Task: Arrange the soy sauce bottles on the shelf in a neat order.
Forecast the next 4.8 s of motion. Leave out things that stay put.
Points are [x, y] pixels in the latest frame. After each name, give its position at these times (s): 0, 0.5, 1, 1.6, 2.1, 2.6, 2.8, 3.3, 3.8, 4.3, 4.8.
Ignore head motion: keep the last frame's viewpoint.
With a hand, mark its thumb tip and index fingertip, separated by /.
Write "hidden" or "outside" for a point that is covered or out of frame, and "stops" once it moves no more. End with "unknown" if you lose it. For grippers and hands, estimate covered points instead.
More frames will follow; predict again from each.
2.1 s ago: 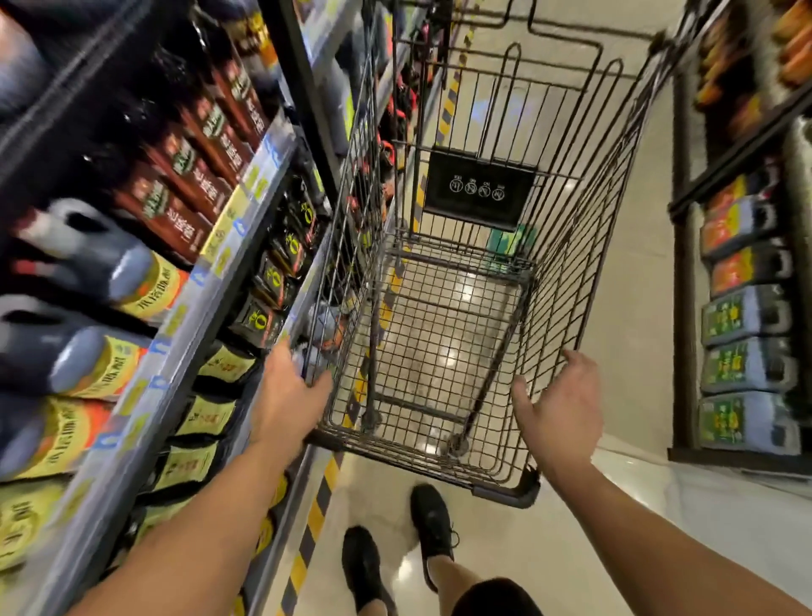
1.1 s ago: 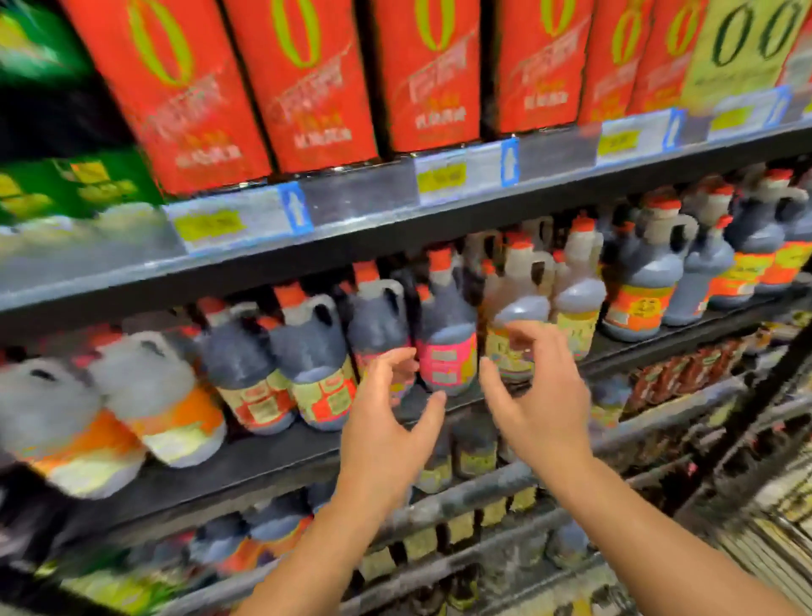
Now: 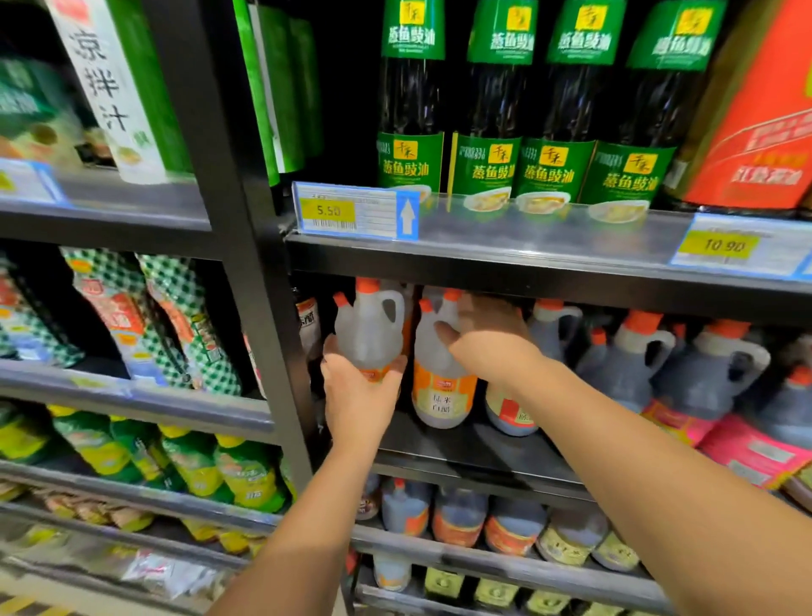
clear vinegar jug with orange label: [370, 340] [369, 343] [371, 349] [368, 343] [363, 367] stops
dark jug with red and cream label: [518, 387] [518, 387] [518, 387] [518, 387] [532, 360] [522, 358] [519, 358] [516, 365] [514, 363] [523, 372] [522, 383]
dark jug with red and cream label: [615, 375] [615, 375] [615, 375] [615, 375] [606, 393] [604, 391] [603, 391] stops
dark jug with pink label: [695, 387] [695, 387] [695, 387] [695, 387] [695, 387] [695, 387] [695, 387] [695, 387] [695, 387] [695, 387] [711, 395]
left hand: [398, 357]/[347, 350] [391, 361]/[350, 350] [396, 368]/[360, 363] [455, 404]/[393, 358] [566, 379]/[522, 341] [566, 356]/[513, 331] [562, 360]/[512, 330] [564, 372]/[512, 324] [567, 368]/[511, 324] [613, 401]/[543, 355] [750, 436]/[700, 377]
right hand: [437, 315]/[452, 317] [434, 312]/[456, 312] [430, 315]/[454, 317] [521, 347]/[555, 358] [624, 360]/[663, 370] [620, 349]/[645, 333] [618, 348]/[643, 328] [619, 341]/[628, 335] [618, 341]/[625, 338] [692, 372]/[724, 376] outside

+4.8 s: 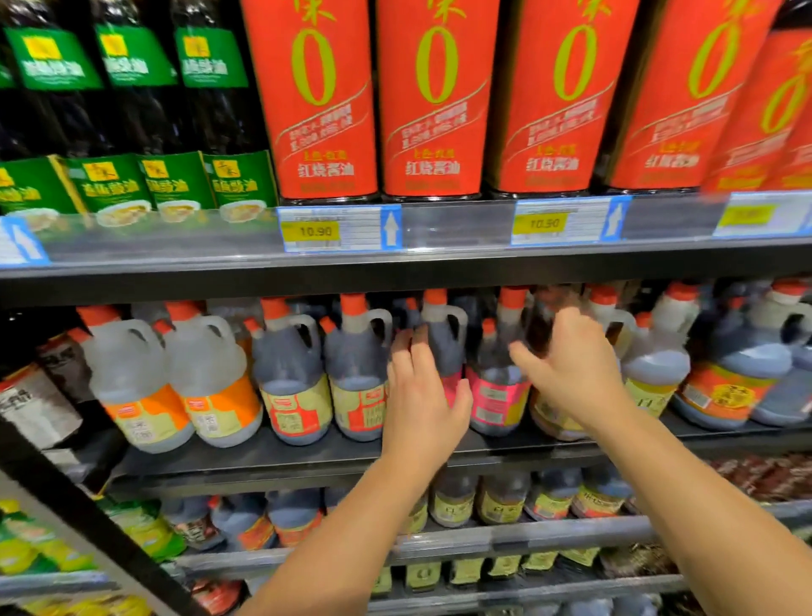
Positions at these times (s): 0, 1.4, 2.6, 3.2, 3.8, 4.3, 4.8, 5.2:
amber vinegar jug with yellow label: [574, 375] [574, 375] [574, 375] [569, 359] [558, 360] [559, 361] [549, 364] [549, 364]
amber vinegar jug with yellow label: [656, 362] [656, 362] [656, 362] [637, 368] [631, 368] stops
left hand: [461, 384]/[424, 342] [458, 372]/[405, 324] [573, 407]/[538, 351] [608, 390]/[573, 356] [603, 389]/[562, 352] [613, 392]/[563, 349] [682, 416]/[643, 380] [734, 557]/[719, 521]
right hand: [512, 342]/[553, 341] [495, 347]/[528, 313] [660, 354]/[713, 308] [647, 368]/[678, 331] [634, 370]/[675, 324] [636, 371]/[676, 342] [686, 364]/[725, 324] [787, 535]/outside

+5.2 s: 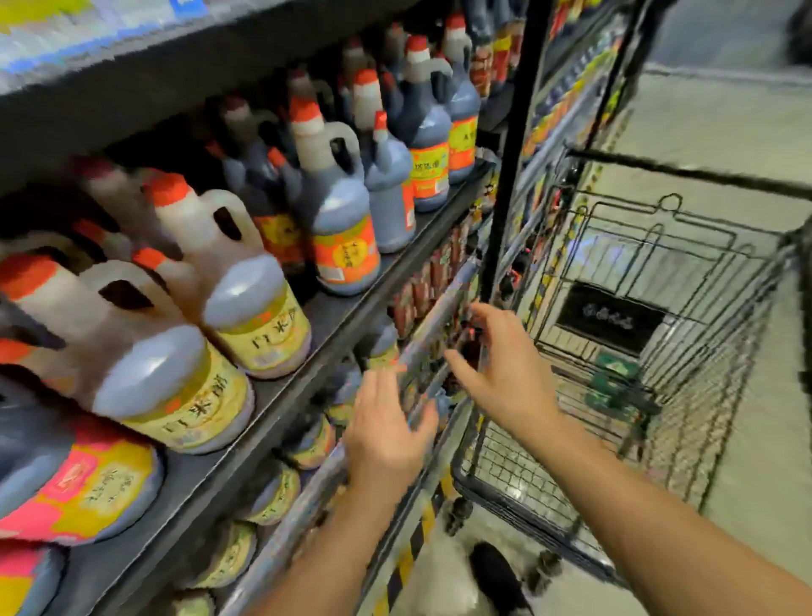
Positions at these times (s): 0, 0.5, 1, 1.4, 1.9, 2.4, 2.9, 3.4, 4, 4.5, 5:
black wire shopping cart: [609, 381] [609, 381] [607, 377] [618, 356] [630, 314] [638, 266] [644, 246] [649, 244] [661, 227] stops
left hand: [429, 397]/[408, 374] [479, 449]/[453, 418] [488, 458]/[466, 440] [503, 421]/[485, 411] [524, 369]/[511, 359] [553, 306]/[542, 296] [567, 280]/[564, 266] [578, 272]/[568, 259] [621, 211]/[595, 189] [592, 120]/[561, 96] [492, 133]/[473, 105]
right hand: [445, 348]/[470, 303] [612, 513]/[659, 491] [638, 538]/[706, 524] [658, 496]/[715, 477] [671, 425]/[727, 412] [678, 349]/[730, 331] [688, 318]/[735, 301] [688, 301]/[736, 291] [683, 210]/[710, 198] [587, 107]/[587, 92] [526, 66]/[529, 47]

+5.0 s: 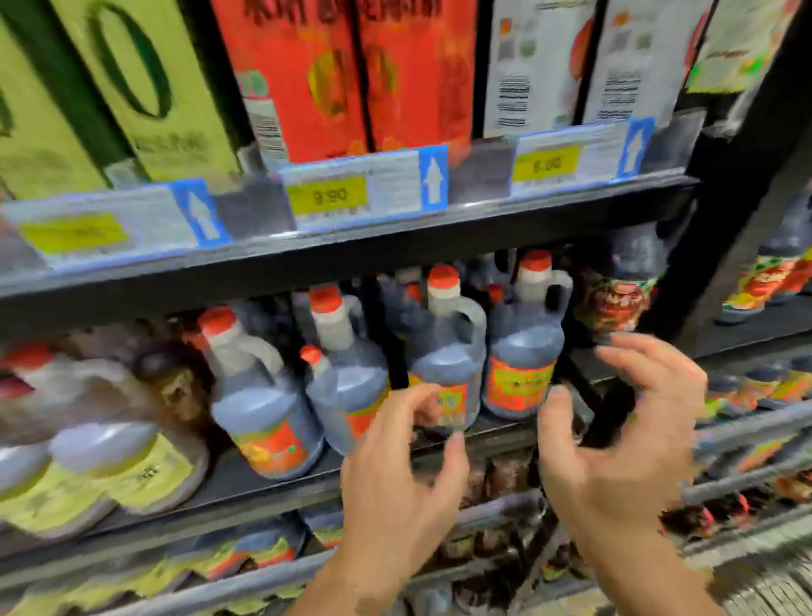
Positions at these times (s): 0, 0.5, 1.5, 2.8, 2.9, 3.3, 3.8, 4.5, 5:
dark jug with orange and yellow label: [260, 406] [260, 406] [249, 397] [239, 398] [235, 402] [237, 411] stops
left hand: [459, 436]/[444, 389] [254, 445]/[224, 409] [273, 428]/[208, 388] [286, 434]/[200, 400] [284, 443]/[189, 411] [401, 433]/[364, 385] [465, 369]/[430, 334] [476, 378]/[416, 350] [473, 372]/[412, 352]
right hand: [568, 379]/[603, 350] [333, 378]/[352, 327] [321, 397]/[360, 356] [289, 409]/[353, 338] [299, 406]/[354, 327] [462, 342]/[498, 290] [503, 342]/[547, 289] [497, 359]/[536, 297] [488, 365]/[532, 299]

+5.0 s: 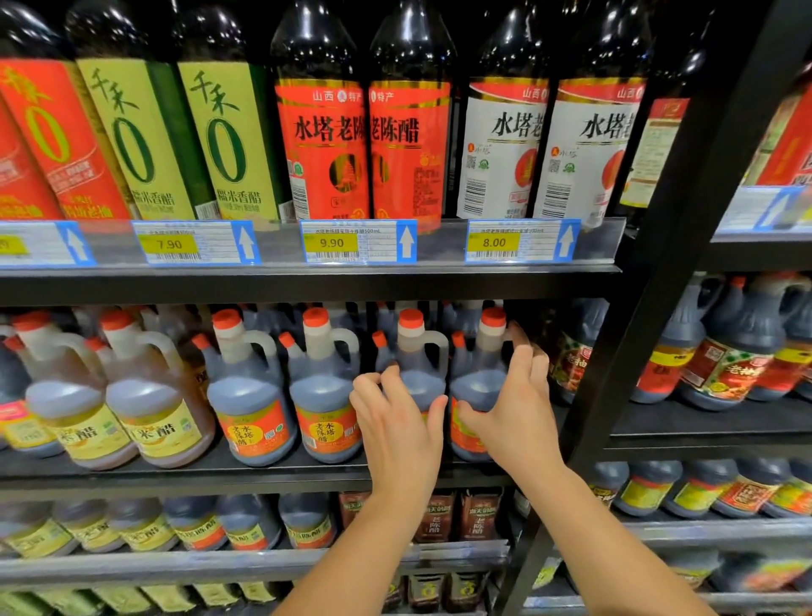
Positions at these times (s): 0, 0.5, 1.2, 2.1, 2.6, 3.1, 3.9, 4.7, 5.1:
left hand: [442, 401]/[393, 374] [439, 405]/[389, 372] [498, 513]/[481, 459] outside outside outside outside outside outside
right hand: [457, 400]/[503, 349] [456, 399]/[506, 341] [509, 433]/[544, 387] outside outside outside outside outside outside

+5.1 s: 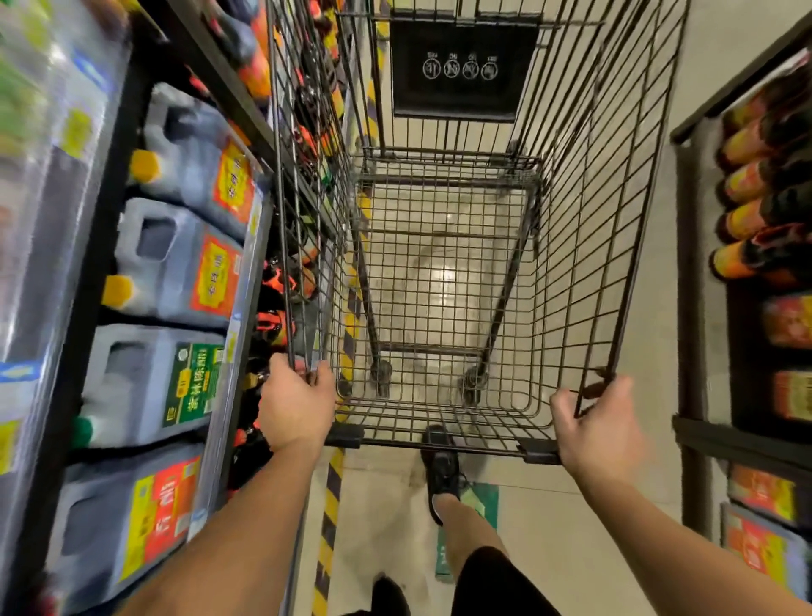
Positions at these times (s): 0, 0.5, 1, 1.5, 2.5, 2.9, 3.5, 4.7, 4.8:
black wire shopping cart: [450, 216] [444, 242] [334, 535] [334, 535] hidden hidden hidden hidden hidden
left hand: [320, 359]/[301, 371] [310, 379]/[276, 365] outside unknown
right hand: [561, 386]/[593, 398] [560, 404]/[634, 369] outside/[288, 499] unknown

